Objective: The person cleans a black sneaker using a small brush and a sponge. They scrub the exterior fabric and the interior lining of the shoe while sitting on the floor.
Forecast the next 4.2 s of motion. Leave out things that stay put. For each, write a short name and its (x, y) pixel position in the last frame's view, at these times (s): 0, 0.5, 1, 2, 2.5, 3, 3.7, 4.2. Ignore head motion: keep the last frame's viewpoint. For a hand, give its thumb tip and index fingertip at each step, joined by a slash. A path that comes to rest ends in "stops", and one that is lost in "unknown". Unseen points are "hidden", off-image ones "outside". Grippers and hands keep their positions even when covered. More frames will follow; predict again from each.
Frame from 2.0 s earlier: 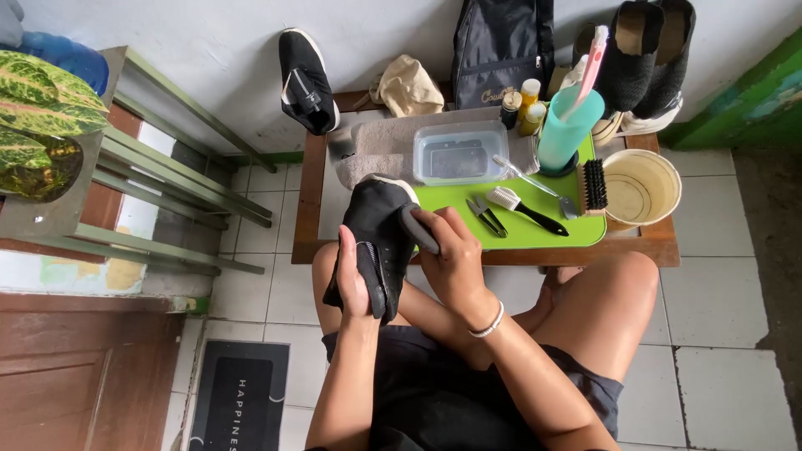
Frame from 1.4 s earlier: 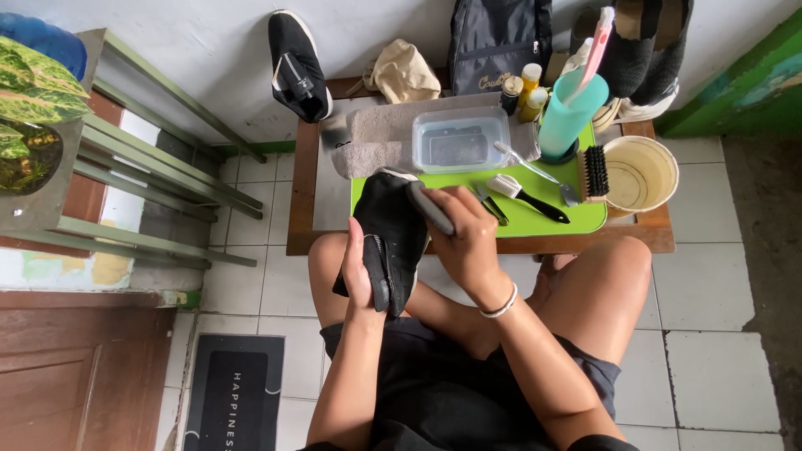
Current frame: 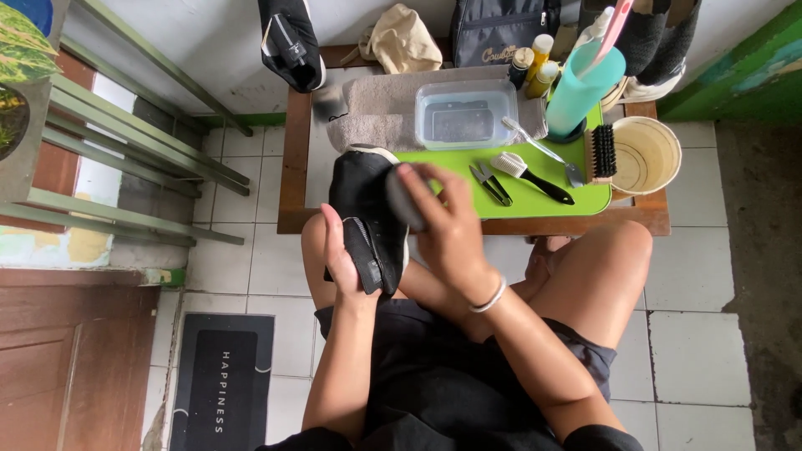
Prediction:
black sneaker with white sole: (368, 217) (367, 216) (357, 215) (355, 227) (362, 233) (364, 219) (373, 206) (376, 208)
round dark gray sponge: (405, 198) (428, 209) (424, 218) (453, 180) stops
clear-handled toothbrush with white bristles: (538, 145) (538, 145) (538, 145) (538, 145) (544, 146) (532, 110) stops
left hand: (323, 197)/(369, 175) (312, 201)/(362, 194) (300, 209)/(347, 191) (346, 217)/(351, 225) (353, 237)/(355, 238) (316, 242)/(359, 215) (330, 219)/(364, 198) (339, 226)/(354, 209)
right hand: (421, 207)/(400, 167) (440, 217)/(415, 185) (434, 224)/(413, 210) (489, 167)/(488, 156) (549, 155)/(546, 145) (539, 116)/(533, 110) stops

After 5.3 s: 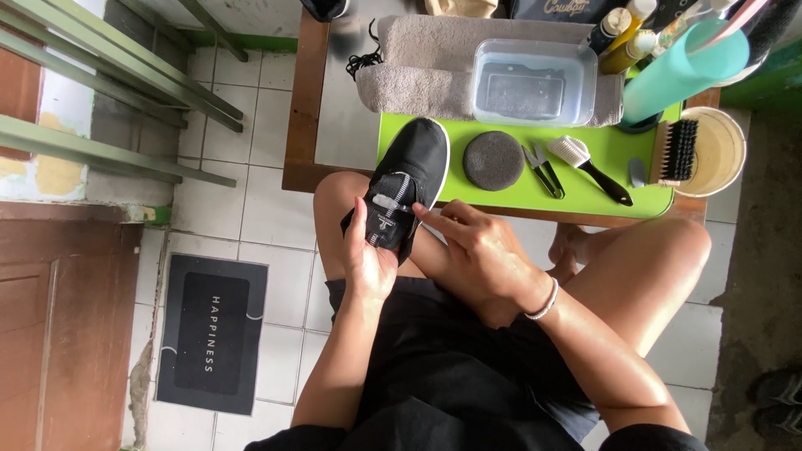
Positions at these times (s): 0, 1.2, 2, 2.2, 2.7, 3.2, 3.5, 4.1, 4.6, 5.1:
clear-handled toothbrush with white bristles: (420, 213) (430, 202) (418, 208) (416, 208) (426, 193) (413, 220) (419, 200) (413, 205) (422, 187) (411, 206)
left hand: (359, 198)/(381, 185) (362, 200)/(389, 189) (350, 205)/(386, 184) (351, 205)/(385, 185) (351, 205)/(383, 185) (352, 205)/(383, 185) (351, 206)/(383, 186) (350, 209)/(381, 183) (348, 198)/(387, 178) (340, 197)/(379, 177)
right hand: (446, 222)/(416, 214) (446, 212)/(428, 208) (436, 216)/(411, 209) (434, 219)/(406, 208) (444, 208)/(424, 198) (432, 221)/(405, 215) (438, 215)/(412, 202) (432, 218)/(403, 206) (440, 203)/(424, 191) (430, 212)/(411, 209)

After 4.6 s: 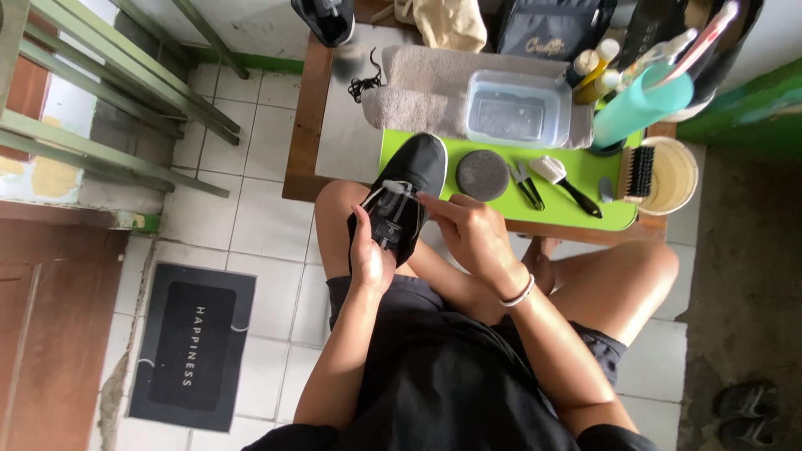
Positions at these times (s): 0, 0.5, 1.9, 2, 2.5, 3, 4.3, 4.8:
clear-handled toothbrush with white bristles: (420, 198) (409, 215) (517, 130) (515, 130) (454, 161) (411, 198) stops
left hand: (350, 207)/(386, 190) (342, 205)/(379, 189) (375, 200)/(387, 190) (372, 202)/(386, 191) (358, 205)/(383, 188) (354, 205)/(380, 191) (356, 206)/(383, 189) (349, 208)/(383, 189)
right hand: (436, 214)/(421, 202) (427, 221)/(409, 218) (525, 137)/(516, 128) (524, 134)/(515, 128) (462, 178)/(451, 165) (430, 207)/(410, 198) (431, 211)/(413, 205) (427, 213)/(406, 203)

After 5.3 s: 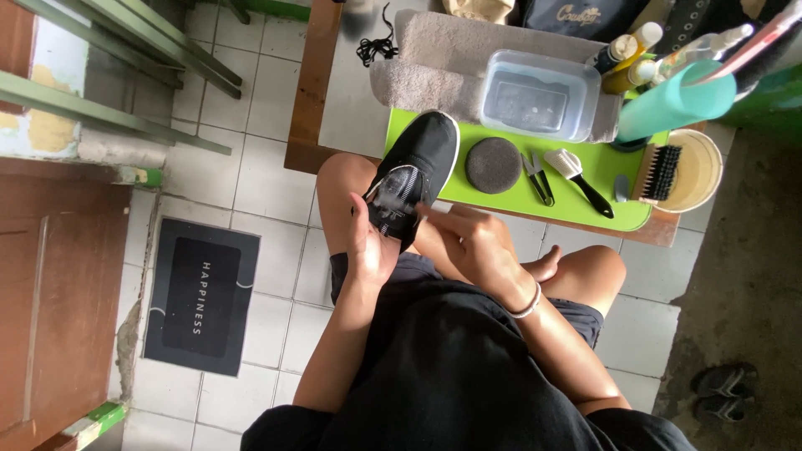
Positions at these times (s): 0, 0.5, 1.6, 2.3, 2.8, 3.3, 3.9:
clear-handled toothbrush with white bristles: (421, 210) (419, 220) (478, 184) (537, 127) (446, 207) (446, 203) (452, 205)
right hand: (440, 223)/(420, 216) (439, 227)/(420, 218) (475, 190)/(464, 182) (549, 136)/(540, 123) (459, 220)/(447, 205) stops

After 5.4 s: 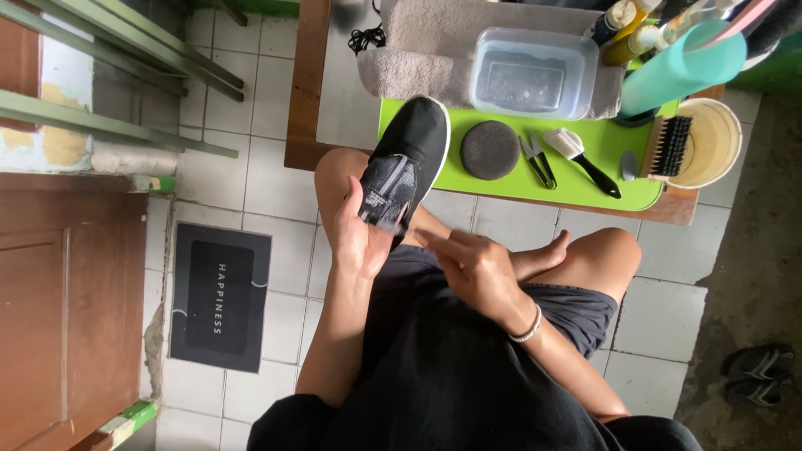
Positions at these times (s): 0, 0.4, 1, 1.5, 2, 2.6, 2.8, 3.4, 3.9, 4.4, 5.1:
clear-handled toothbrush with white bristles: (419, 234) (418, 235) (419, 227) (442, 204) (429, 213) (435, 205) (437, 207) (531, 92) (446, 167) (405, 198) (407, 190)
left hand: (351, 171)/(376, 171) (352, 169)/(377, 173) (353, 174)/(379, 172) (355, 175)/(380, 170) (354, 178)/(380, 170) (356, 182)/(381, 171) (356, 183)/(381, 172) (357, 182)/(379, 170) (348, 186)/(377, 164) (390, 203)/(389, 206) (397, 210)/(399, 197)
right hand: (438, 250)/(420, 239) (437, 251)/(422, 237) (440, 230)/(423, 218) (453, 214)/(443, 198) (445, 223)/(426, 212) (448, 214)/(437, 198) (451, 220)/(441, 203) (536, 101)/(532, 91) (458, 182)/(448, 186) (430, 209)/(405, 197) (424, 202)/(403, 194)

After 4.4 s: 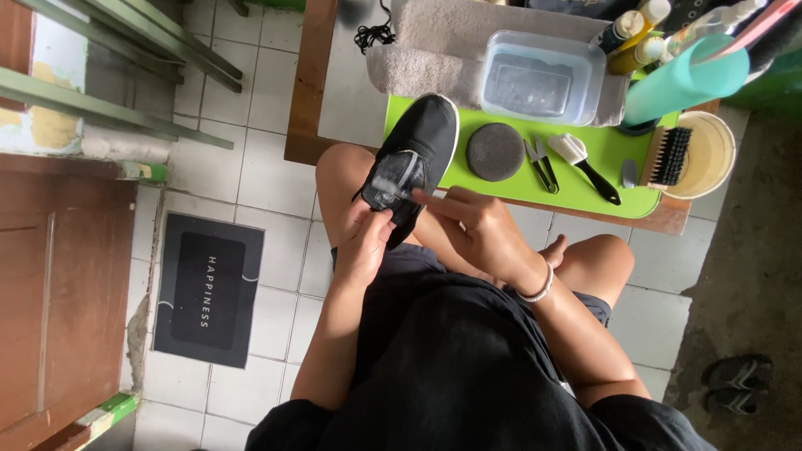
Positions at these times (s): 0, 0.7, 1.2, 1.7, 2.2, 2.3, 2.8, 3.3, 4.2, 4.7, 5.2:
clear-handled toothbrush with white bristles: (417, 197) (419, 189) (412, 201) (419, 210) (431, 202) (426, 208) (431, 192) (432, 212) (440, 214) (443, 218) (431, 219)
left hand: (401, 201)/(400, 204) (407, 208)/(408, 195) (409, 212)/(412, 202) (374, 183)/(391, 178) (377, 176)/(389, 186) (379, 174)/(390, 187) (374, 176)/(388, 185) (376, 179)/(389, 184) (367, 177)/(386, 177) (368, 182)/(382, 175) (370, 175)/(386, 174)
right hand: (441, 209)/(417, 196) (436, 201)/(416, 192) (432, 213)/(406, 199) (435, 221)/(415, 209) (450, 213)/(431, 205) (445, 220)/(429, 216) (451, 204)/(432, 201) (451, 222)/(438, 222) (461, 224)/(442, 219) (462, 226)/(441, 220) (447, 229)/(430, 223)

